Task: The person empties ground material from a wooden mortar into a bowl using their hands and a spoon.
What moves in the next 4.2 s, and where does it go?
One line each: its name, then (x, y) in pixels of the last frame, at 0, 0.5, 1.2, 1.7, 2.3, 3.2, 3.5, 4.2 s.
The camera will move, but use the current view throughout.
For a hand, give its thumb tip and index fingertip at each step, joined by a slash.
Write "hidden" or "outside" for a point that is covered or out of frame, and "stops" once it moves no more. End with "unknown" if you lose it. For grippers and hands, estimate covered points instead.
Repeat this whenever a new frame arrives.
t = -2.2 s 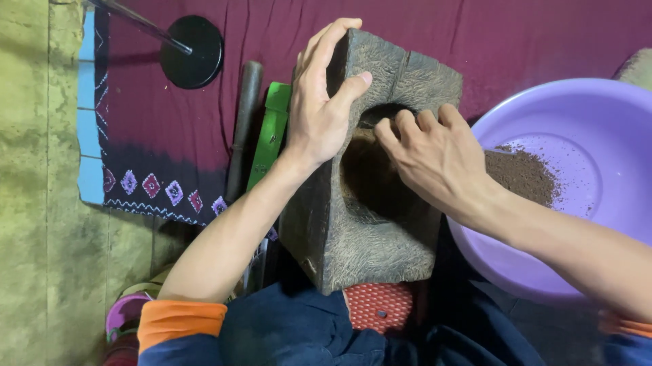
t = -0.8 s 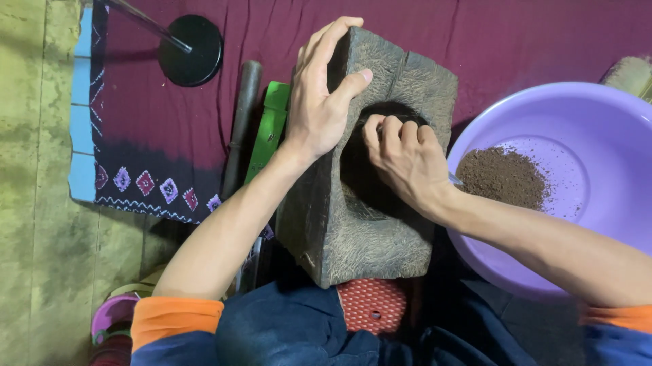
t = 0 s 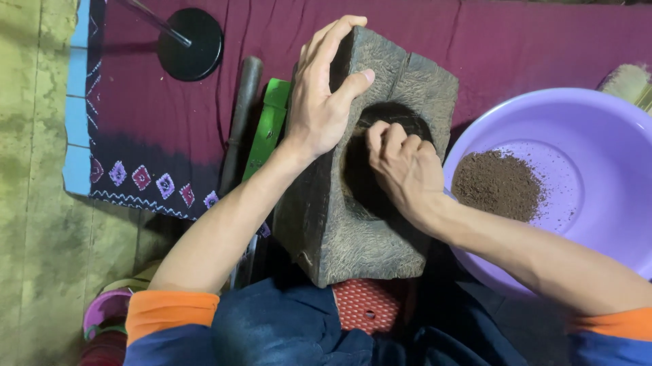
wooden mortar: (365, 163) (366, 164) (365, 164) (367, 164) (366, 166) (364, 171) (373, 173) (382, 174)
right hand: (390, 137)/(387, 129) (390, 141)/(385, 126) (405, 161)/(400, 140) (415, 156)/(407, 150) (402, 153)/(399, 142) (393, 134)/(386, 126) (400, 139)/(399, 138) (387, 141)/(387, 135)

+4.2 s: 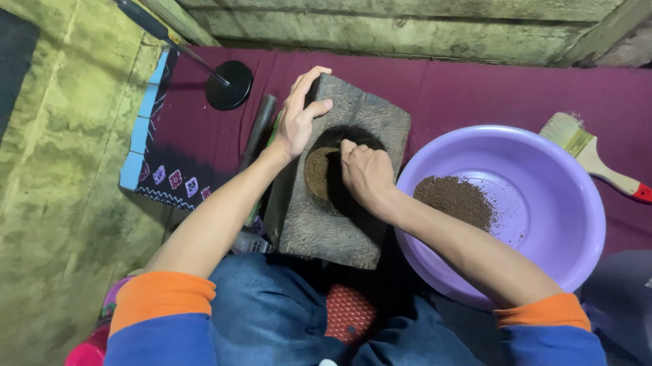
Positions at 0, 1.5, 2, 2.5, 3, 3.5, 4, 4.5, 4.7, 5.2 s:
wooden mortar: (336, 173) (310, 165) (329, 164) (330, 173) (323, 175) (322, 172) (325, 174) stops
left hand: (330, 104)/(329, 72) (322, 100)/(316, 68) (319, 96)/(321, 70) (322, 105)/(325, 79) (316, 104)/(320, 80) (318, 114)/(309, 65) (324, 111)/(315, 67) (326, 111)/(315, 68) stops
right hand: (354, 156)/(356, 152) (354, 167)/(354, 158) (349, 151)/(350, 155) (349, 158)/(348, 161) (338, 151)/(339, 143) (353, 156)/(349, 145) (354, 161)/(350, 144) (351, 156)/(345, 143) (356, 165)/(357, 152) (355, 163)/(356, 152)

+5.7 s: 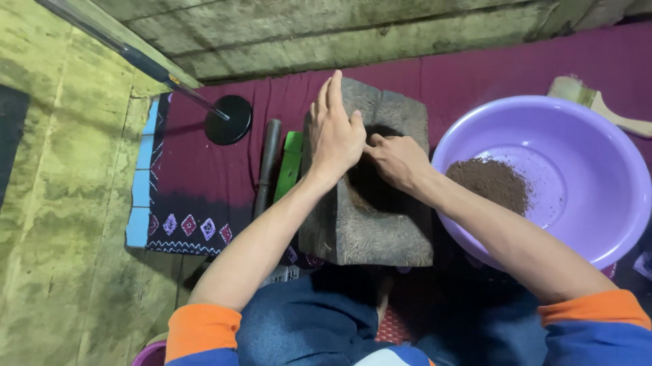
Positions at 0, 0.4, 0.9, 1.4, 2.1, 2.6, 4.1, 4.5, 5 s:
wooden mortar: (367, 175) (368, 173) (370, 173) (372, 173) (370, 174) (370, 172) (373, 160) (374, 148) (373, 140)
right hand: (382, 158)/(359, 145) (385, 150)/(363, 140) (383, 160)/(370, 154) (394, 168)/(381, 166) (400, 175)/(390, 170) (370, 153)/(363, 154) (376, 161)/(369, 157) (367, 180)/(360, 170) (366, 167)/(360, 154)

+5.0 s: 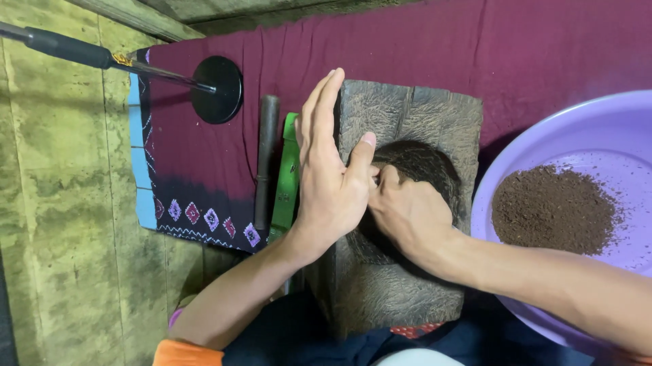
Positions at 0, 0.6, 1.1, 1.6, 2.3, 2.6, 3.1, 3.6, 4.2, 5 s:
wooden mortar: (390, 203) (391, 204) (385, 206) (389, 212) (396, 217) (397, 214) (394, 221) (396, 217) (387, 212) (393, 215)
metal spoon: hidden hidden (409, 219) (413, 215) (417, 210) (420, 213) (425, 220) (414, 218) (449, 216) (441, 209)
right hand: (384, 191)/(376, 171) (404, 202)/(386, 184) (385, 211)/(381, 204) (398, 193)/(383, 172) (391, 209)/(374, 199) (385, 189)/(366, 171) (398, 215)/(381, 203) (388, 211)/(373, 203) (413, 216)/(395, 209) (406, 215)/(393, 213)

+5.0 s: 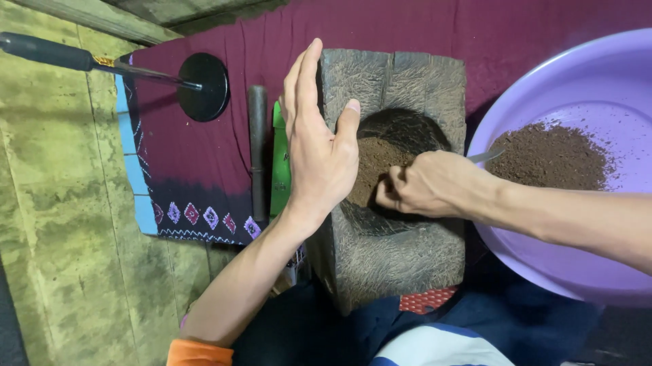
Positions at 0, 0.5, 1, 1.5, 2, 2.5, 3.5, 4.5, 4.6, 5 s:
wooden mortar: (385, 176) (391, 171) (385, 175) (380, 179) (379, 183) (369, 181) (366, 182) (388, 198) (387, 199) (391, 196)
metal spoon: (436, 175) (409, 167) (438, 155) (431, 178) (419, 168) (439, 145) (415, 176) (586, 197) (599, 190) (615, 172)
left hand: (349, 105)/(315, 45) (350, 104)/(317, 42) (349, 106)/(314, 45) (349, 106)/(314, 45) (348, 107)/(312, 46) (344, 104)/(308, 45) (348, 102)/(311, 44) (374, 115)/(360, 74) (379, 117)/(362, 75) (378, 119)/(363, 74)
right hand: (401, 185)/(389, 185) (375, 170)/(361, 166) (403, 165)/(381, 156) (401, 184)/(379, 179) (402, 167)/(379, 157) (412, 147)/(392, 132) (414, 194)/(419, 192) (586, 213)/(554, 175) (609, 200)/(593, 200) (647, 201)/(630, 181)

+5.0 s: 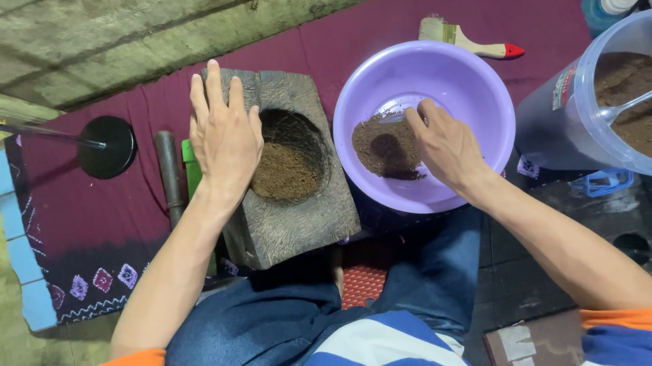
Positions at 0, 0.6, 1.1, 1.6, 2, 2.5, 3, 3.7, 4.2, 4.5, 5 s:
wooden mortar: (282, 168) (271, 161) (261, 159) (257, 159) (259, 158) (259, 158) (265, 158) (274, 159) (262, 158) stops
metal spoon: (407, 117) (349, 136) (308, 150) (309, 167) (304, 168) (290, 169) (370, 134) (348, 135) (298, 155) (307, 151) (314, 149)
left hand: (254, 110)/(234, 80) (231, 111)/(232, 80) (234, 105)/(231, 79) (235, 104)/(230, 75) (236, 106)/(231, 74) (231, 106)/(234, 79) (233, 107)/(238, 85) (252, 105)/(243, 93) (242, 100)/(242, 95) stops
right hand: (429, 129)/(416, 119) (303, 125)/(293, 120) (311, 140)/(324, 152) (315, 163)/(329, 159) (303, 171)/(317, 163) (279, 173)/(295, 164) (360, 144)/(380, 146) (362, 139)/(354, 129) (305, 160)/(278, 149) (311, 150)/(293, 141) (319, 149)/(309, 146)

